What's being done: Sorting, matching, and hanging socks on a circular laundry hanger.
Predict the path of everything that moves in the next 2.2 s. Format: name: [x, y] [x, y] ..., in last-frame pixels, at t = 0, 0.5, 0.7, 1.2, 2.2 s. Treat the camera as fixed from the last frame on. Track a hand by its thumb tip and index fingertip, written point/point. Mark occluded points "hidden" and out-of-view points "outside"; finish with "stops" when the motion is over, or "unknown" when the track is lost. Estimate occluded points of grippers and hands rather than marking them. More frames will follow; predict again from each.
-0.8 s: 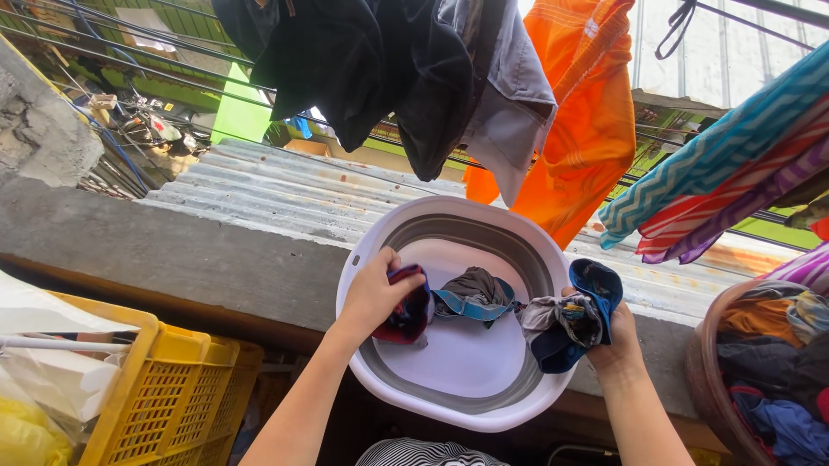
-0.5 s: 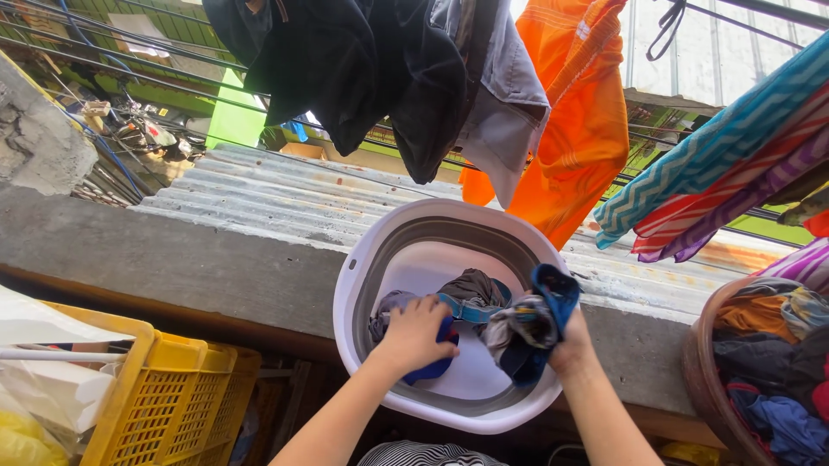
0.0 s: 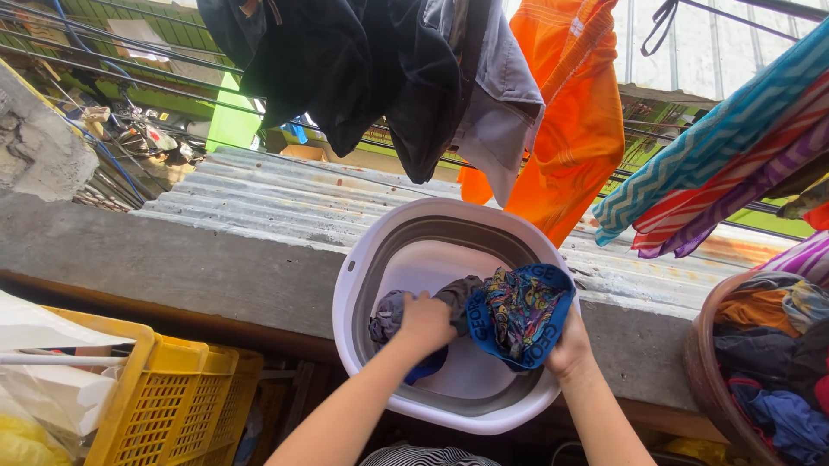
gray underwear with teal waistband: [457, 299] [412, 284] [425, 297] [423, 280] hidden
multicolor patterned underwear with blue waistband: [521, 315] [510, 320] [496, 328] stops
left hand: [448, 325]/[445, 319] [423, 251]/[431, 254] [437, 268]/[434, 281] [449, 309]/[437, 279] outside
right hand: [558, 288]/[528, 283] [566, 286]/[518, 284] [516, 315]/[510, 294] [515, 346]/[512, 317] outside

